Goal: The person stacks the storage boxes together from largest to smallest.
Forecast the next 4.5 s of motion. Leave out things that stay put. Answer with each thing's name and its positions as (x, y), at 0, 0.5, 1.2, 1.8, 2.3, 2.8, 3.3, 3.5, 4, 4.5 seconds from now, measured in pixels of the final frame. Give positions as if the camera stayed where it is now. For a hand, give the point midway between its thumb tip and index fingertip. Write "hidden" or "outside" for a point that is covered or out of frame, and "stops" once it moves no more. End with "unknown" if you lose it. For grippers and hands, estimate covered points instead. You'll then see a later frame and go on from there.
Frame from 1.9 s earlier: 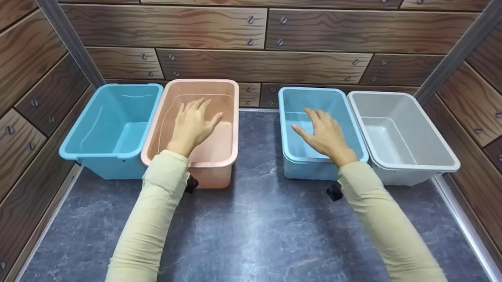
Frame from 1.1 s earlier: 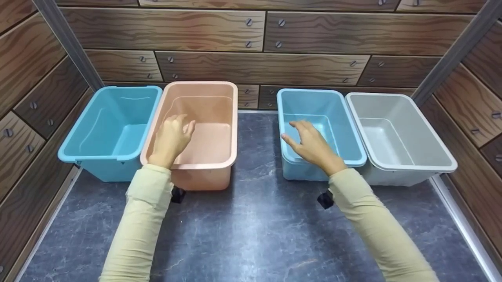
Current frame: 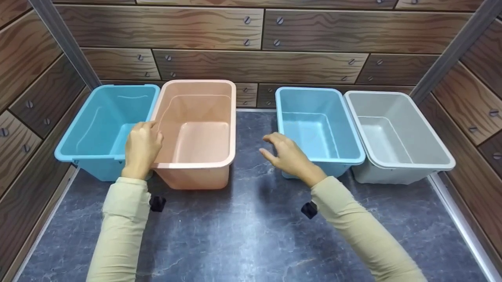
peach plastic storage box: (193, 132) (193, 132) (193, 132) (195, 133) (201, 134) (201, 134) (201, 134) (204, 134) (209, 136) (215, 137)
left hand: (168, 131) (160, 136) (159, 144) (161, 146) (167, 140) (168, 142) (169, 142) (172, 142) (177, 144) (182, 144)
right hand: (268, 148) (253, 155) (241, 155) (240, 156) (249, 155) (249, 152) (249, 152) (252, 154) (257, 155) (264, 156)

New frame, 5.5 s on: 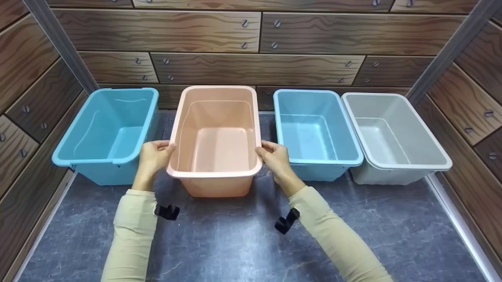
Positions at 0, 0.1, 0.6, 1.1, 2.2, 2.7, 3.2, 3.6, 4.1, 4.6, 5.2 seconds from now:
peach plastic storage box: (216, 140) (215, 140) (219, 141) (223, 142) (231, 145) (235, 148) (235, 147) (235, 148) (236, 151) (238, 154) (238, 158)
left hand: (183, 148) (184, 148) (186, 148) (190, 150) (199, 155) (202, 157) (203, 155) (204, 157) (205, 160) (205, 163) (204, 166)
right hand: (264, 149) (265, 149) (267, 150) (270, 152) (280, 155) (285, 158) (284, 159) (284, 159) (285, 163) (287, 168) (288, 172)

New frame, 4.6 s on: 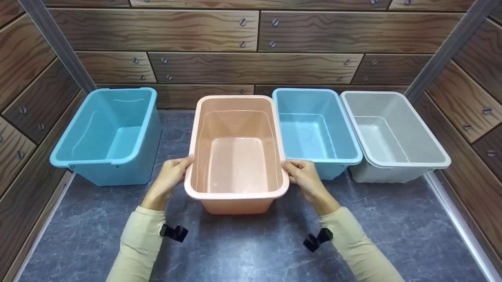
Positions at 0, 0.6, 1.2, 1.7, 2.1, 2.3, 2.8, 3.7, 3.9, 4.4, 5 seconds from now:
peach plastic storage box: (237, 154) (237, 157) (237, 161) (237, 161) (238, 162) (237, 162) (237, 163) (238, 168) (238, 170) stops
left hand: (204, 163) (204, 166) (203, 170) (203, 165) (204, 161) (204, 161) (204, 162) (204, 168) (203, 169) (203, 173) (202, 174)
right hand: (286, 166) (287, 171) (289, 176) (288, 170) (288, 166) (288, 165) (289, 167) (290, 173) stops

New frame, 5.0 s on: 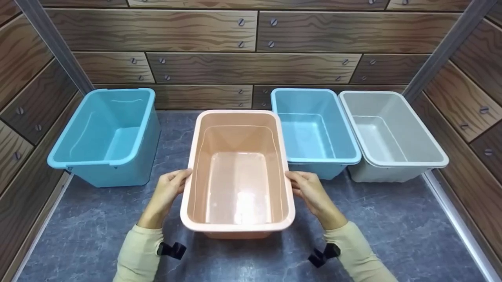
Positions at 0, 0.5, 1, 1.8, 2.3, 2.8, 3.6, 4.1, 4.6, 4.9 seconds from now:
left hand: (202, 174) (201, 173) (197, 168) (189, 161) (189, 158) (188, 153) (197, 147) (211, 146) (213, 140) (218, 135)
right hand: (290, 176) (291, 176) (298, 174) (323, 171) (340, 171) (354, 173) (358, 165) (354, 161) stops

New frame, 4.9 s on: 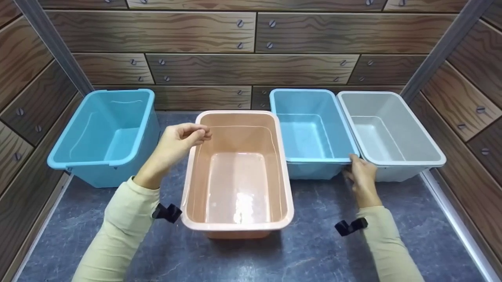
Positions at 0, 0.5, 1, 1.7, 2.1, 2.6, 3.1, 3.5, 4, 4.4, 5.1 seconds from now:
left hand: (217, 135) (224, 131) (231, 131) (243, 132) (250, 133) (256, 132) (263, 135) (267, 138) (272, 137) (281, 139) (289, 141)
right hand: (352, 161) (353, 162) (354, 162) (356, 162) (360, 162) (361, 163) (364, 164) (368, 164) (370, 162) (372, 160) (374, 159)

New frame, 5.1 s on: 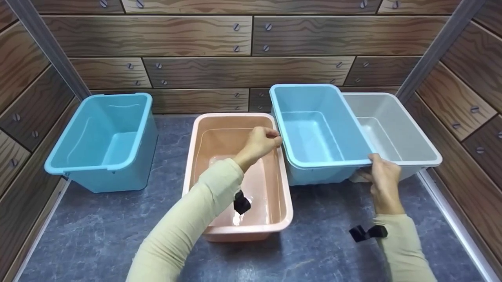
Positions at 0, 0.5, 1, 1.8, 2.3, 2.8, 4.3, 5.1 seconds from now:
light blue plastic storage box: (317, 133) (318, 132) (319, 131) (320, 137) (321, 135) (325, 137) (330, 139) (332, 136)
left hand: (287, 143) (291, 141) (294, 140) (293, 143) (292, 144) (294, 145) (299, 140) (299, 138)
right hand: (371, 159) (373, 160) (374, 160) (371, 151) (370, 141) (372, 137) (376, 138) (379, 136)

